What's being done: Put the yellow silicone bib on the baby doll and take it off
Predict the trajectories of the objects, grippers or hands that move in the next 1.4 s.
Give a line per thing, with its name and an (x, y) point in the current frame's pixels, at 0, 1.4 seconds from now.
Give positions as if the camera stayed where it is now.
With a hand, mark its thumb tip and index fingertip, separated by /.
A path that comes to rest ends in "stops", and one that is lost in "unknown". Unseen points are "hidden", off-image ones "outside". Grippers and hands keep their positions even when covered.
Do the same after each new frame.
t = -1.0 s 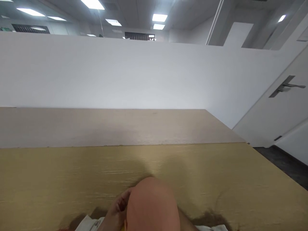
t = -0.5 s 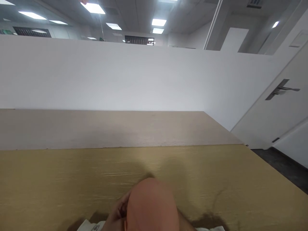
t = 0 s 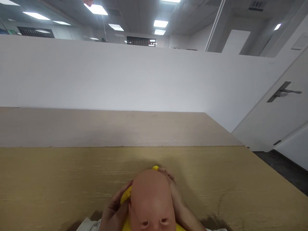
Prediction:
yellow silicone bib with orange pocket: (128, 221) outside
baby doll in white pajamas: (152, 209) (151, 216)
right hand: (160, 170)/(157, 175) (161, 169)/(159, 168)

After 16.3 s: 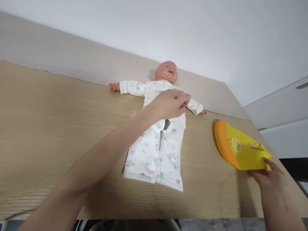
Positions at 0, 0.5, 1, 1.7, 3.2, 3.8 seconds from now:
yellow silicone bib with orange pocket: (237, 148) (233, 134) (223, 100) (172, 83) (185, 81) (165, 94)
left hand: (180, 105)/(184, 108) (191, 95)/(190, 93) (178, 72)/(186, 74) (166, 51)/(165, 24) (175, 49)/(178, 40) (158, 72)/(156, 76)

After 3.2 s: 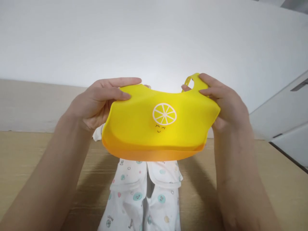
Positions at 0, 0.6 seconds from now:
yellow silicone bib with orange pocket: (160, 123) (149, 130)
left hand: (133, 96)/(138, 84) (136, 110)/(136, 113)

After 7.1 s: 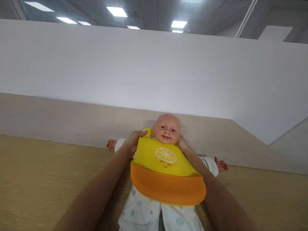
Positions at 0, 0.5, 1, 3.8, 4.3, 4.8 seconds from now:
yellow silicone bib with orange pocket: (166, 168) (166, 169) (167, 170) (167, 172) (168, 174) (165, 177)
left hand: (149, 133)/(153, 135) (149, 133)/(153, 134) (147, 132)/(152, 133) (148, 132)/(145, 136) (148, 131)/(148, 133) (153, 132)/(153, 136)

